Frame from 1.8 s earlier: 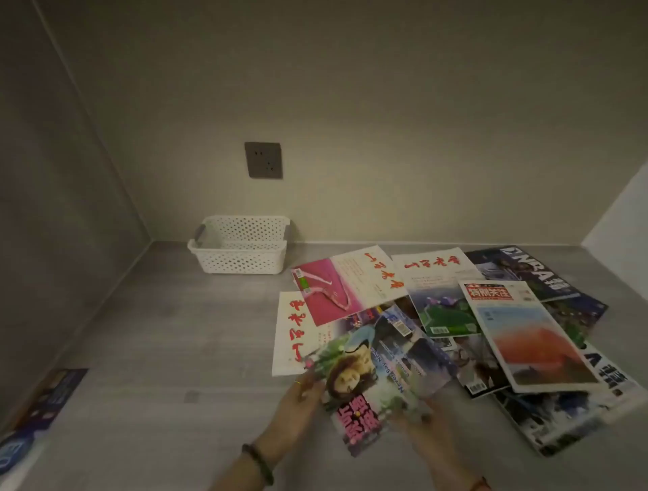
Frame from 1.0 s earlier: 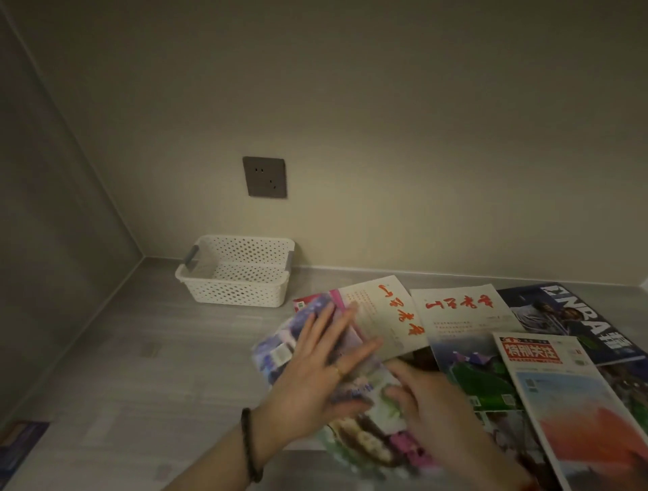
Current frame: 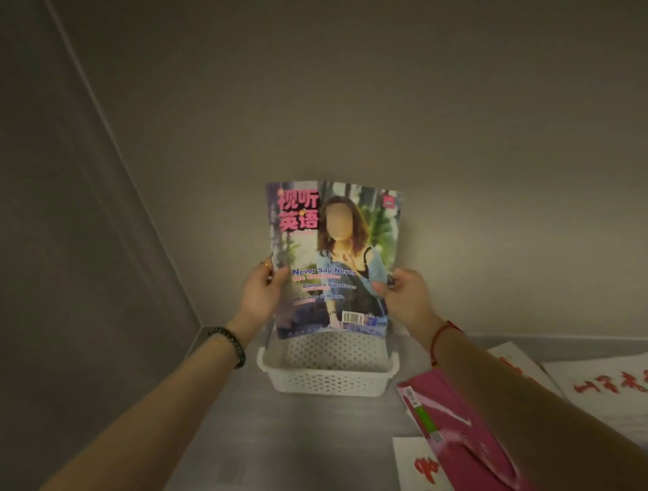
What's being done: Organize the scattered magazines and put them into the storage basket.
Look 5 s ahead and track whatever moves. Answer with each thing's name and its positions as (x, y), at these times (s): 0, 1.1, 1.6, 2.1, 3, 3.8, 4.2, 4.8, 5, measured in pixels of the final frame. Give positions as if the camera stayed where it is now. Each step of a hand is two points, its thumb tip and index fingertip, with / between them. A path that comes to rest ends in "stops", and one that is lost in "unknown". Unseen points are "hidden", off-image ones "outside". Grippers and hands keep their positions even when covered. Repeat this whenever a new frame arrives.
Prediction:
magazine with woman in blue and pink title: (332, 259) (321, 287) (321, 287) (321, 287) hidden hidden hidden hidden hidden
white and pink magazine: (481, 420) (481, 420) (489, 426) (497, 434) (360, 265) (336, 296) (331, 292) (303, 281) (303, 281)
white magazine with purple bridge picture: (425, 468) (425, 468) (425, 468) (425, 468) (425, 468) (425, 468) (425, 468) outside outside
left hand: (286, 267)/(284, 280) (349, 328)/(344, 323) (480, 437)/(472, 435) outside/(524, 484) (300, 280)/(311, 277) (283, 295)/(278, 292) (290, 301)/(276, 297) (482, 443)/(462, 413) outside/(534, 472)
right hand: (374, 284)/(376, 291) (499, 367)/(500, 358) (566, 460)/(557, 471) (575, 485)/(559, 460) (434, 292)/(424, 284) (374, 296)/(374, 297) (392, 316)/(397, 308) (606, 480)/(604, 466) outside

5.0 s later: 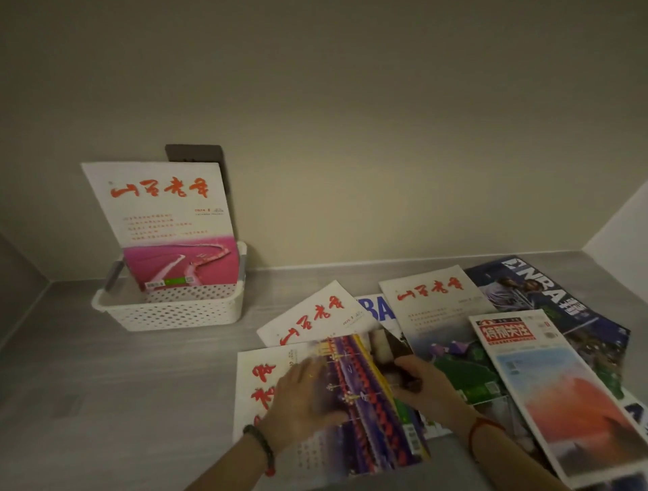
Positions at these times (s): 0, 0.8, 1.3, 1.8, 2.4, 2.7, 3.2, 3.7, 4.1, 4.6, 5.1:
white magazine with purple bridge picture: (329, 410) (295, 372) (298, 387) (221, 229) (181, 227) (192, 228) (183, 224) (167, 222) stops
white magazine with autumn forest picture: (324, 324) (324, 324) (324, 324) (324, 324) (324, 324) (324, 324) (324, 324) (324, 324) (349, 371) (353, 349) (270, 232)
left hand: (354, 416)/(336, 356) (266, 390)/(234, 356) (262, 395)/(249, 369) (135, 241)/(135, 230) (123, 231)/(116, 234) (128, 229)/(128, 225) (120, 230)/(110, 228) (250, 326)/(258, 337) (299, 364)/(305, 369) (315, 352)/(313, 328) (173, 237)/(177, 218)
right hand: (388, 393)/(390, 364) (327, 388)/(341, 330) (334, 380)/(345, 363) (279, 240)/(271, 229) (219, 218)/(221, 224) (223, 229)/(228, 224) (240, 231)/(248, 227) (366, 311)/(369, 306) (395, 333)/(391, 346) (384, 334)/(388, 311) (305, 240)/(300, 226)

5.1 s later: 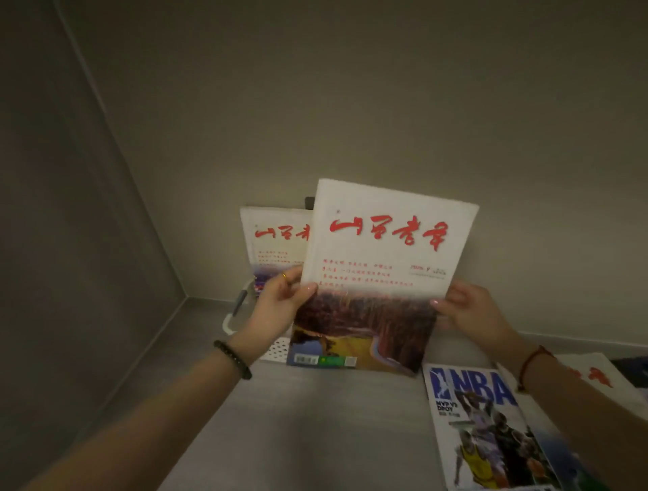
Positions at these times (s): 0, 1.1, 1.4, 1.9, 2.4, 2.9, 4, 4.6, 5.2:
white magazine with autumn forest picture: (375, 280) (310, 277) (299, 270) (338, 266) stops
Special Focus magazine with red sunset cover: outside outside outside outside outside outside (285, 242) (291, 274) (285, 275)
left hand: (315, 285)/(323, 269) (250, 266)/(246, 267) (270, 279)/(268, 281) (457, 369)/(457, 373) outside outside (240, 243)/(242, 239) (253, 272)/(244, 274) (330, 321)/(326, 315)
right hand: (431, 303)/(426, 287) (339, 271)/(346, 269) (366, 304)/(371, 297) (563, 432)/(566, 418) outside outside (335, 260)/(332, 258) (327, 283)/(328, 285) (421, 359)/(426, 356)

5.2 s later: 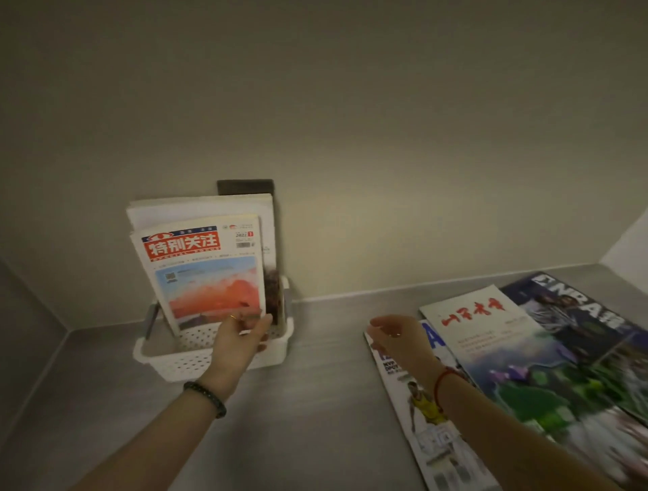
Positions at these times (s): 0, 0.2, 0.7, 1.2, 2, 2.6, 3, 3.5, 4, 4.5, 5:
white magazine with green landscape picture: (506, 359) (506, 359) (494, 363) (492, 363) (261, 226) (232, 272) (228, 271) (193, 268) stops
white NBA magazine with several players: (435, 410) (435, 410) (435, 410) (435, 410) (435, 410) (435, 410) (435, 410) (435, 410) (453, 401) (443, 388) (310, 250)
left hand: (270, 316)/(264, 310) (354, 334)/(345, 328) (475, 358)/(465, 363) (475, 357)/(472, 347) (175, 242)/(187, 239) (160, 282)/(156, 283) (176, 286)/(165, 287) (356, 355)/(348, 352) (408, 393)/(411, 391) (399, 387)/(398, 375) (232, 272)/(231, 258)
right hand: (367, 329)/(370, 325) (437, 348)/(439, 339) (552, 398)/(550, 361) (545, 391)/(554, 349) (316, 235)/(311, 227) (270, 269)/(264, 272) (286, 281)/(291, 272) (428, 354)/(433, 335) (492, 387)/(491, 381) (484, 387)/(482, 385) (365, 267)/(365, 253)

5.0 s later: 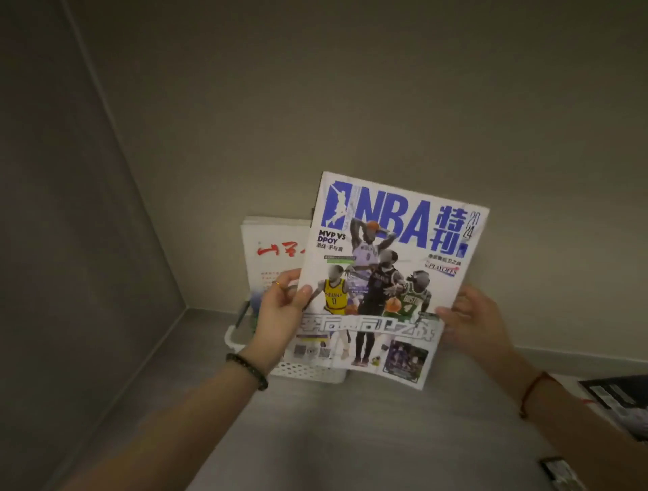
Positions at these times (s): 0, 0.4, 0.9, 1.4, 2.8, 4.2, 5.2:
white NBA magazine with several players: (383, 281) (298, 257) (300, 284) stops
black-bordered magazine with girl and reaching hands: (562, 474) (562, 474) (562, 474) (562, 474) outside (276, 282) hidden
left hand: (311, 287)/(313, 275) (245, 269)/(248, 264) (253, 290)/(248, 288) (335, 322)/(333, 317) (528, 411)/(538, 398) (262, 295)/(251, 294) outside
right hand: (437, 310)/(439, 296) (350, 271)/(347, 263) (344, 296)/(347, 293) (426, 358)/(432, 349) (644, 400)/(645, 396) (339, 318)/(340, 307) outside

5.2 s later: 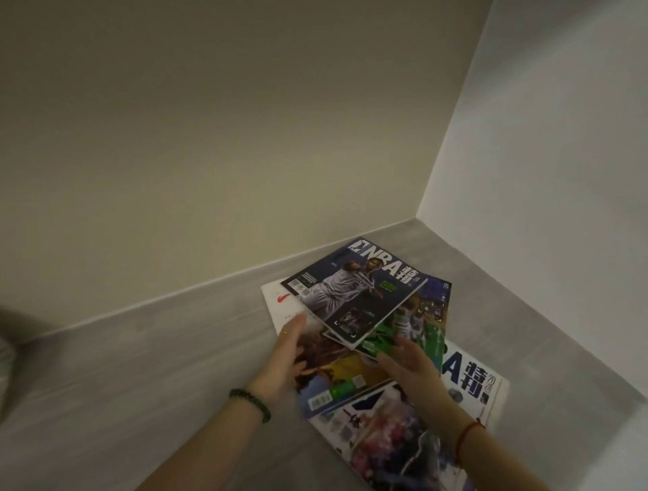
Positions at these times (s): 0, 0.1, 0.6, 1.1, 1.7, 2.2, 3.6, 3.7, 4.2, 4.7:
dark blue NBA magazine with Wolves player: (354, 291) (354, 291) (371, 281) (326, 313) outside outside outside outside hidden hidden
blue and green basketball magazine: (413, 324) (413, 324) (413, 324) (413, 324) (413, 324) (413, 324) (413, 324) (413, 324) (398, 313) (390, 310)
left hand: (307, 315)/(309, 321) (300, 294)/(301, 305) (326, 287)/(328, 291) (274, 364)/(273, 345) outside outside (209, 374)/(227, 366) (261, 364)/(275, 358) (344, 293)/(355, 308) (330, 321)/(335, 305)
right hand: (376, 358)/(390, 339) (381, 339)/(388, 335) (381, 316)/(376, 330) (364, 318)/(365, 302) outside outside (343, 407)/(363, 360) (376, 393)/(397, 350) (403, 375)/(406, 346) (429, 322)/(453, 314)

